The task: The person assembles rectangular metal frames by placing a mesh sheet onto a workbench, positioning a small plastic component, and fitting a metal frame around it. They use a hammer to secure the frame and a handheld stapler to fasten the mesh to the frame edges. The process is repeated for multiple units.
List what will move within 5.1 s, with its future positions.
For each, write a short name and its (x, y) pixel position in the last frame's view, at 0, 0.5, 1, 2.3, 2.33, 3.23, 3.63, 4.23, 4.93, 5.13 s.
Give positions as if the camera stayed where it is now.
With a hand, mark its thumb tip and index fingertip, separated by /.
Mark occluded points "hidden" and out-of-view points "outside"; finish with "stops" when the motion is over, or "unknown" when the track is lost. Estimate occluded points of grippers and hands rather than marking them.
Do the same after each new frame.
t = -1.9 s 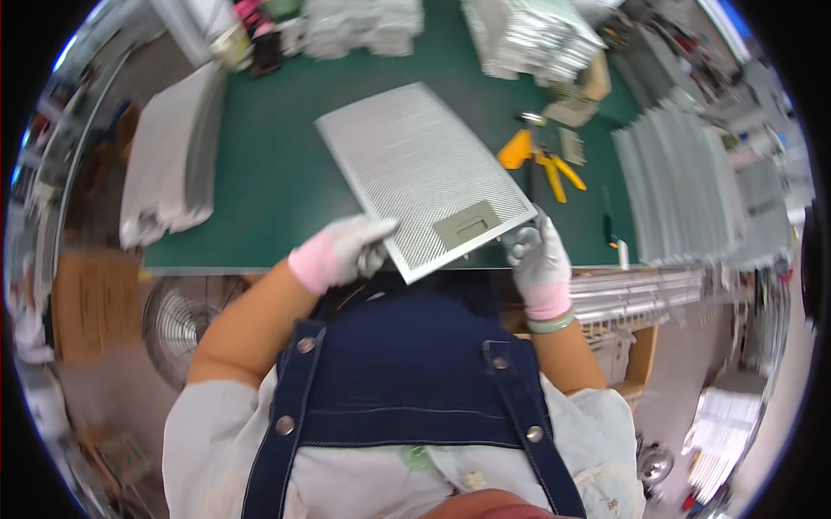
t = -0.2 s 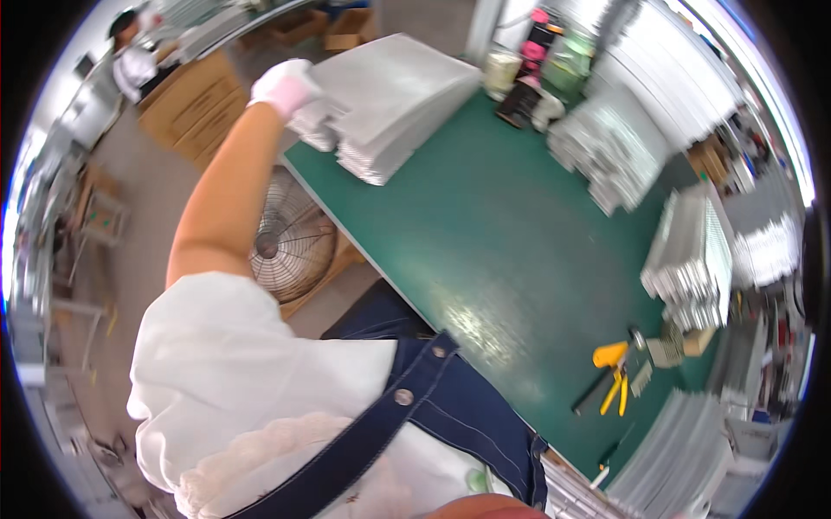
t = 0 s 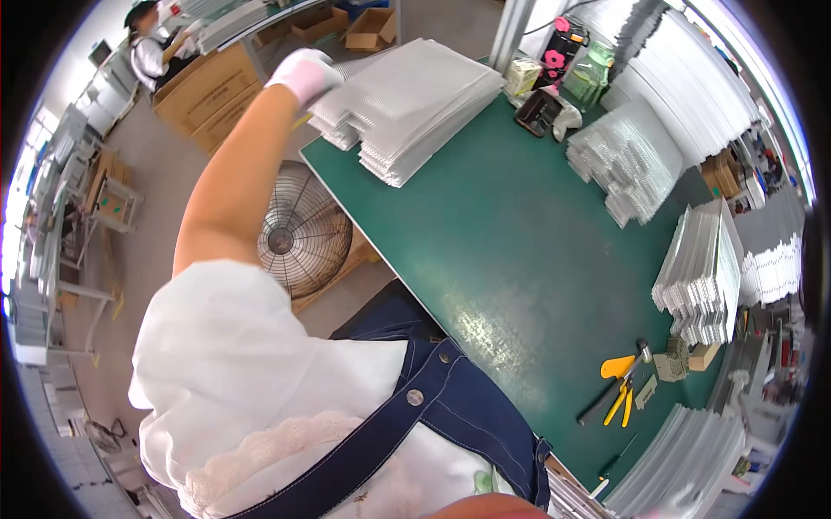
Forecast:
notched metal mesh sheet: hidden (639, 152) (640, 154) (538, 285) (538, 285) (545, 278) (544, 279) (546, 277) (541, 290) (541, 290)
coarse notched mesh sheet: hidden hidden hidden hidden hidden hidden (725, 256) (734, 250) (760, 192) (586, 165)
left hand: (336, 72)/(327, 63) (488, 317)/(470, 282) (620, 120)/(602, 112) (506, 280)/(494, 237) (506, 278)/(493, 237) (495, 280)/(512, 253) (487, 295)/(505, 257) (488, 295)/(503, 257) (536, 296)/(548, 248) (640, 256)/(639, 215)
right hand: (695, 481)/(703, 490) (532, 355)/(552, 328) (665, 177)/(676, 188) (526, 347)/(558, 348) (525, 347)/(557, 348) (533, 354)/(563, 355) (717, 262)/(734, 272) (729, 263)/(728, 281) (745, 268)/(754, 245) (584, 316)/(608, 281)

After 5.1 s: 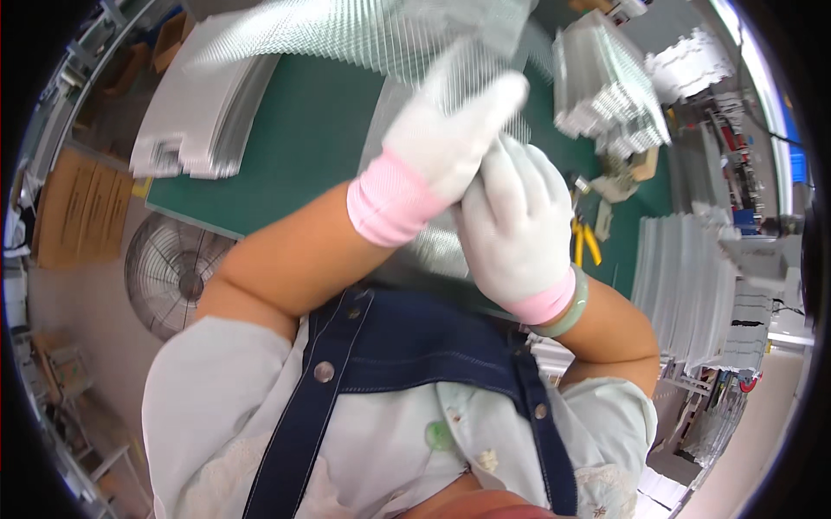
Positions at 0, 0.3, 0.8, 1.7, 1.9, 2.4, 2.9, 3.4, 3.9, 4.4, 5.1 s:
coarse notched mesh sheet: (377, 32) (441, 140) (429, 176) (422, 178) (417, 184) (418, 190) (438, 193) (423, 221) (411, 222) (408, 227) (406, 228)
gray plastic latch: (604, 221) (604, 221) (604, 221) (604, 221) (604, 221) (604, 221) (606, 218) (620, 203) (392, 324) (401, 295) (396, 293)
left hand: (505, 95)/(483, 50) (397, 177)/(386, 153) (391, 200)/(348, 160) (381, 201)/(357, 184) (378, 252)/(374, 236) (397, 267)/(399, 233) (381, 255)/(383, 235) (369, 279)/(365, 295) (358, 266)/(371, 270) (372, 273)/(384, 270) (375, 281)/(378, 286)
right hand: (474, 193)/(478, 143) (531, 209)/(563, 171) (462, 233)/(487, 219) (454, 231)/(474, 224) (439, 256)/(452, 246) (408, 284)/(434, 237) (603, 218)/(602, 216) (622, 209)/(618, 208) (402, 327)/(394, 318) (409, 295)/(406, 289) (441, 286)/(409, 285)

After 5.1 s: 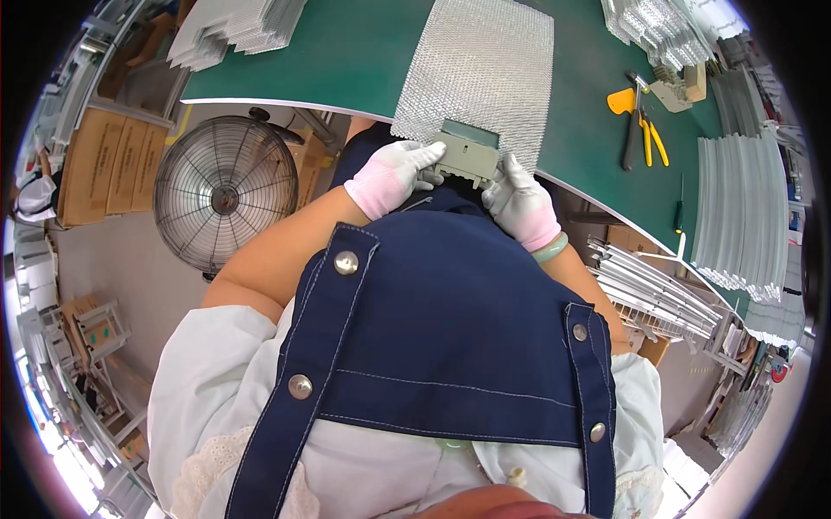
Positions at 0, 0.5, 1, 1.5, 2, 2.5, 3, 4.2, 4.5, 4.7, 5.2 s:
coarse notched mesh sheet: (480, 75) (487, 80) (490, 79) (495, 90) (490, 92) (507, 88) (546, 76) (523, 73) stops
gray plastic latch: (466, 157) (476, 156) (482, 146) (490, 170) (491, 166) (510, 133) stops
bendable metal frame strip: hidden hidden hidden hidden hidden hidden (658, 289) (599, 194) (567, 179) (531, 215) (487, 184)
left hand: (442, 145)/(443, 160) (457, 130)/(450, 114) (486, 119)/(509, 92) (495, 137)/(516, 108) (492, 136)/(512, 106) (452, 188)/(503, 153) (500, 165)/(542, 122) outside (495, 90)/(509, 43) (450, 143)/(462, 78) (449, 102)/(425, 92)
right hand: (517, 150)/(480, 151) (482, 188)/(464, 200) (489, 142)/(461, 157) (494, 171)/(470, 176) (496, 164)/(470, 170) (553, 221)/(546, 226) (624, 245)/(643, 264) (660, 273)/(656, 264) (677, 283)/(681, 275) (655, 256)/(700, 253) (568, 152)/(586, 138)

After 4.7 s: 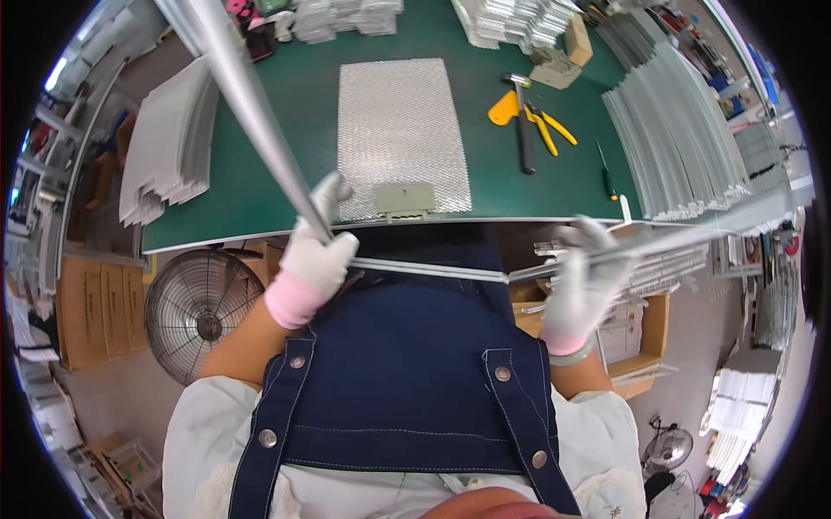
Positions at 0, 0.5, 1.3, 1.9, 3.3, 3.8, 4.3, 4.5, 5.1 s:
coarse notched mesh sheet: (401, 135) (401, 135) (387, 166) (393, 164) (391, 176) (395, 172) (397, 173) (397, 172) (392, 179)
gray plastic latch: (404, 199) (404, 199) (397, 233) (403, 228) (401, 240) (403, 237) (405, 236) (405, 235) (393, 241)
bendable metal frame strip: (428, 270) (406, 249) (405, 294) (409, 281) (406, 268) (408, 265) (406, 263) (405, 262) (398, 263)
left hand: (346, 237)/(337, 176) (346, 193)/(326, 191) (338, 247)/(343, 252) (348, 243)/(355, 241) (347, 234)/(354, 230) (357, 230)/(362, 223) (355, 231)/(361, 231) (342, 233)/(349, 241) (353, 240)/(354, 226)
right hand: (570, 246)/(619, 216) (468, 186)/(481, 164) (471, 230)/(477, 223) (474, 224)/(470, 227) (462, 219)/(456, 219) (460, 219)/(458, 217) (459, 219)/(455, 215) (460, 218)/(456, 216) (443, 232)/(432, 239)

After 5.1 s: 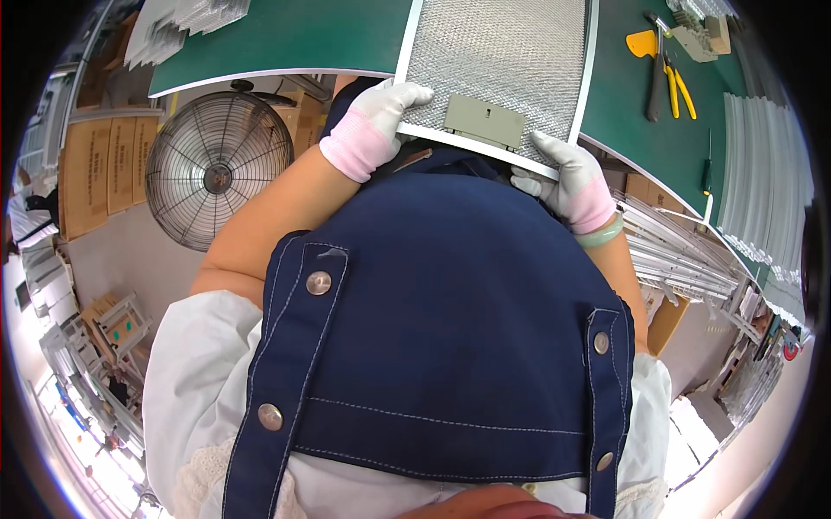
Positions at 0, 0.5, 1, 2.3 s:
left hand: (430, 102)/(436, 86) (434, 90)/(443, 103) (428, 82)/(426, 85) (416, 76)/(423, 83)
right hand: (542, 134)/(524, 136) (552, 132)/(536, 131) (553, 116)/(538, 116) (542, 129)/(520, 137)

